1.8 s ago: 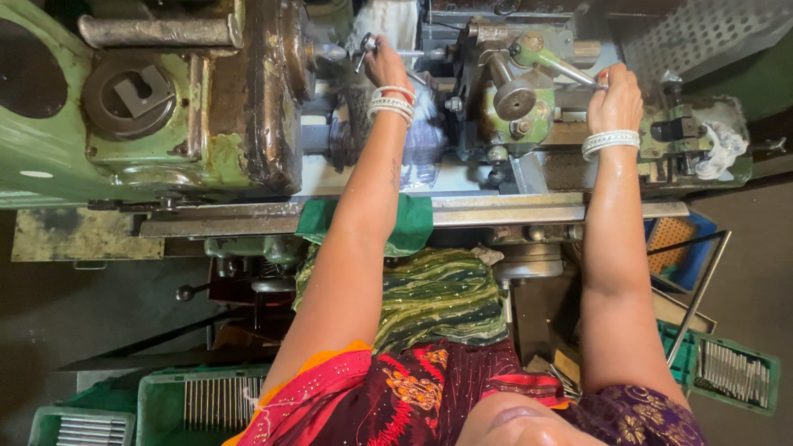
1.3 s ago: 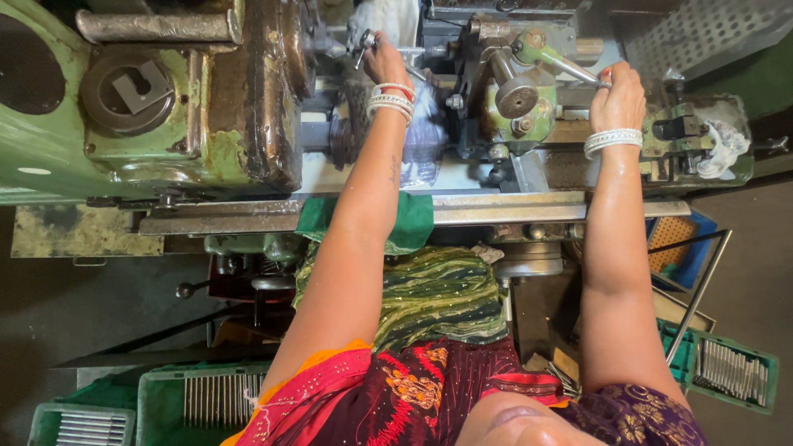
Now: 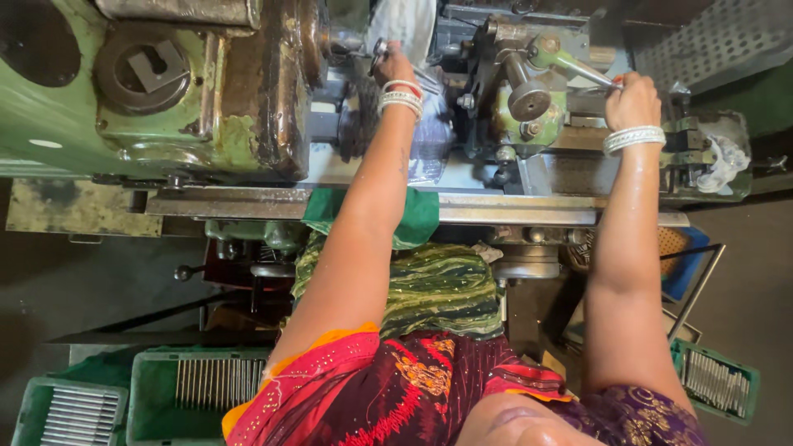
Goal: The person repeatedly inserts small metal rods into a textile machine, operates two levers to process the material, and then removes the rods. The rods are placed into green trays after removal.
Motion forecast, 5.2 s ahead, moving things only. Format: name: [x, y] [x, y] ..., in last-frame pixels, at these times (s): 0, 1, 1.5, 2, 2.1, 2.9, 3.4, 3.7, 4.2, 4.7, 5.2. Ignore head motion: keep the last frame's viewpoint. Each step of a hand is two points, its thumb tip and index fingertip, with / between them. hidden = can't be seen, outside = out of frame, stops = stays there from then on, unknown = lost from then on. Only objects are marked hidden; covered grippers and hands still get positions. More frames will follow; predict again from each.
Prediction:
tailstock lever with black knob: [587, 73] [573, 84] stops
steel rod 1: [414, 56] [408, 68] [364, 102] [299, 152] [282, 165] [211, 366] [244, 338] [244, 370] hidden hidden hidden
steel rod 2: [410, 67] [396, 48] [404, 54] [404, 54] [404, 54] hidden hidden hidden hidden hidden hidden
metal ring clamp with pin 1: hidden hidden hidden hidden [270, 164] [216, 356] [241, 335] [293, 282] [286, 288] [280, 295] [273, 301]
metal ring clamp with pin 2: [380, 50] [363, 44] [371, 52] [371, 52] [371, 52] hidden hidden hidden hidden hidden hidden
left hand: [390, 25]/[396, 40] [357, 16]/[377, 17] [439, 69]/[420, 61] [377, 123]/[358, 102] [296, 177]/[270, 157] [222, 354]/[205, 355] [247, 335]/[225, 331] [242, 377]/[237, 368] [213, 411]/[211, 411] outside outside
right hand: [616, 86]/[617, 79] [597, 116]/[603, 108] [764, 227]/[766, 212] [595, 245]/[599, 231] [558, 255]/[550, 238] [236, 330]/[237, 335] [259, 326]/[263, 322] [306, 280]/[307, 281] [299, 281]/[307, 283] [312, 274]/[318, 275] [289, 297]/[294, 300]

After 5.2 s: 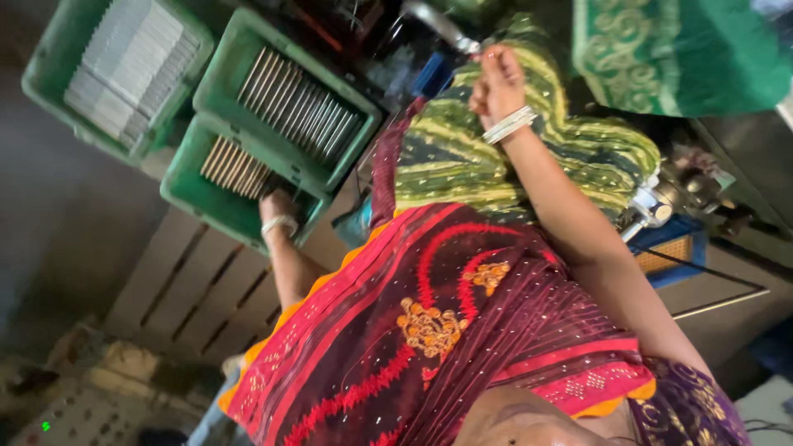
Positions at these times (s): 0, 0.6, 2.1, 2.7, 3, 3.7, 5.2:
steel rod 3: hidden [459, 47] [514, 95] [425, 23] [476, 36] outside outside
metal ring clamp with pin 1: [466, 45] [496, 38] [509, 92] [420, 19] [469, 33] outside outside
small metal key: hidden [499, 57] [586, 109] outside outside outside hidden
left hand: [294, 194]/[290, 193] [456, 63]/[465, 30] [547, 85]/[508, 87] [459, 11]/[432, 37] [512, 23]/[484, 41] outside outside
right hand: [488, 53]/[487, 61] [510, 53]/[500, 66] [594, 108]/[585, 123] outside outside outside outside

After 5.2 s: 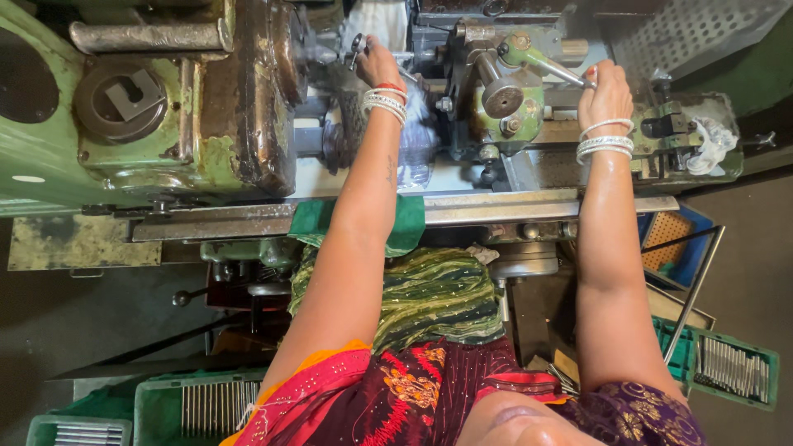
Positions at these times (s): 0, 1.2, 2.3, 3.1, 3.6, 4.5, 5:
steel rod 2: [396, 55] [396, 55] [390, 76] [394, 83] [398, 89] [219, 385] [237, 359]
steel rod 3: [392, 66] [390, 64] [378, 57] [381, 56] [393, 66] hidden hidden
metal ring clamp with pin 1: [359, 45] [361, 42] [344, 55] [347, 55] [356, 67] hidden hidden
metal ring clamp with pin 2: hidden hidden hidden hidden hidden [226, 373] [236, 355]
left hand: [364, 30]/[376, 41] [368, 23]/[379, 37] [338, 27]/[352, 28] [365, 22]/[371, 36] [421, 99]/[389, 56] [232, 376]/[207, 383] [234, 349]/[226, 347]
right hand: [594, 75]/[595, 75] [593, 81]/[587, 81] [579, 100]/[581, 96] [742, 175]/[761, 152] [629, 232]/[636, 214] [249, 350]/[256, 351] [254, 333]/[257, 332]

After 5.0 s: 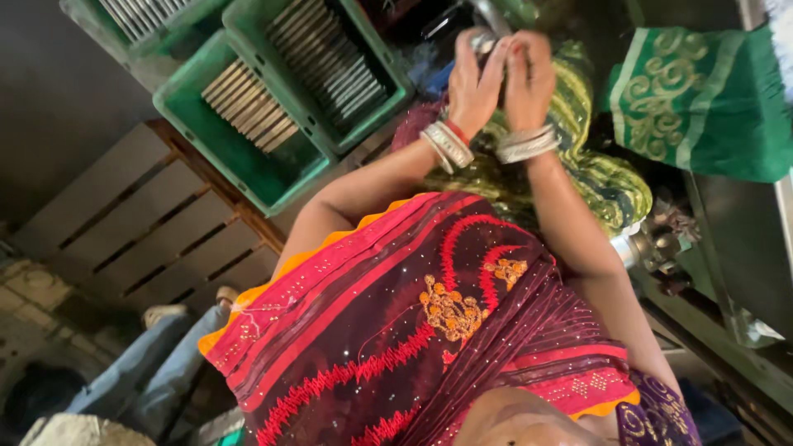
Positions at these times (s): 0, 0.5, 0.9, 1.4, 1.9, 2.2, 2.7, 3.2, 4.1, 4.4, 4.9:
steel rod 2: [481, 46] [338, 78] hidden hidden hidden hidden hidden hidden hidden hidden hidden
steel rod 4: hidden hidden hidden hidden [258, 90] [497, 43] [520, 99] [546, 81] [564, 80] [561, 91] [556, 110]
metal ring clamp with pin 2: [483, 42] [559, 39] [567, 41] [557, 49] [549, 47] [544, 45] [556, 57] [551, 80] [583, 77] [567, 86] [541, 103]
small metal key: hidden hidden hidden hidden hidden [542, 65] [561, 75] [570, 80] [586, 89] hidden hidden
left hand: [510, 39]/[491, 23] [345, 59]/[344, 56] [246, 71]/[239, 67] [281, 138]/[283, 137] [227, 47]/[253, 59] [494, 57]/[513, 36] [549, 71]/[562, 46] [563, 97]/[575, 86] [589, 80]/[598, 72] [578, 113]/[594, 74] [577, 112]/[552, 106]
right hand: [517, 46]/[512, 46] [574, 57]/[569, 58] [574, 57]/[573, 60] [569, 62]/[567, 66] [563, 64]/[563, 67] [555, 67]/[546, 76] [570, 81]/[574, 76] [554, 88]/[544, 99] [604, 99]/[585, 97] [569, 89]/[559, 95] [559, 102]/[534, 134]

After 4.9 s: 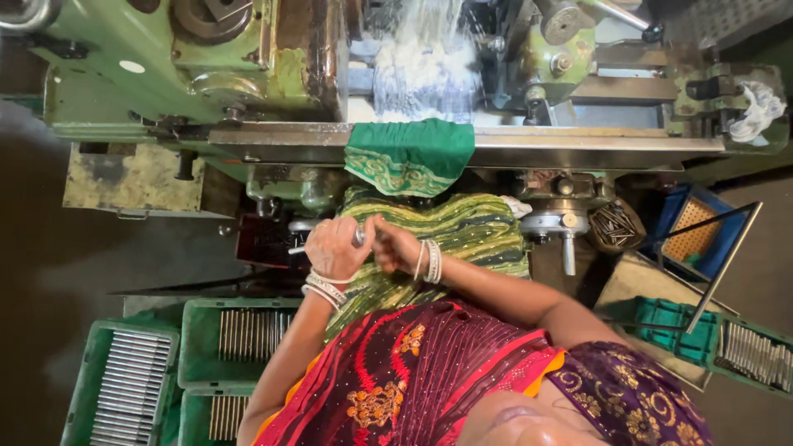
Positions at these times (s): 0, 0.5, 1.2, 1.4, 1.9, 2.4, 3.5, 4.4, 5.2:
tailstock lever with black knob: [618, 12] outside outside outside outside outside outside outside outside
steel rod 3: hidden outside outside outside outside outside [455, 14] [448, 1] [411, 27]
steel rod 4: [357, 235] outside [449, 0] outside outside outside outside outside outside
metal ring clamp with pin 2: [357, 235] outside outside outside outside outside outside outside outside
left hand: [369, 222]/[351, 237] outside/[412, 7] outside outside outside outside outside outside [428, 36]/[411, 9]
right hand: [376, 217]/[387, 244] [617, 26]/[620, 28] [649, 10]/[647, 2] [644, 15]/[644, 6] [645, 20]/[646, 9] [645, 18]/[646, 8] [649, 7]/[647, 2] [659, 18]/outside [609, 177]/[599, 162]

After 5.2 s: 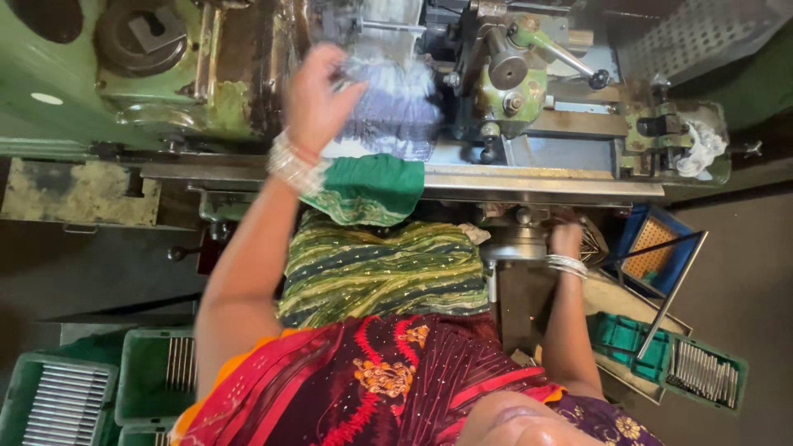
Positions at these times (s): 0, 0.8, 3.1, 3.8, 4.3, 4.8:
steel rod 3: [339, 82] [214, 317] hidden hidden hidden hidden
metal ring clamp with pin 1: [336, 79] [214, 314] [334, 220] [329, 217] [339, 216] [338, 228]
left hand: [363, 86]/[343, 60] [223, 307]/[204, 311] unknown
right hand: [556, 219]/[547, 202] [225, 299]/[230, 297] [350, 223]/[347, 235] [346, 223]/[345, 234] [355, 223]/[350, 236] [358, 231]/[352, 241]

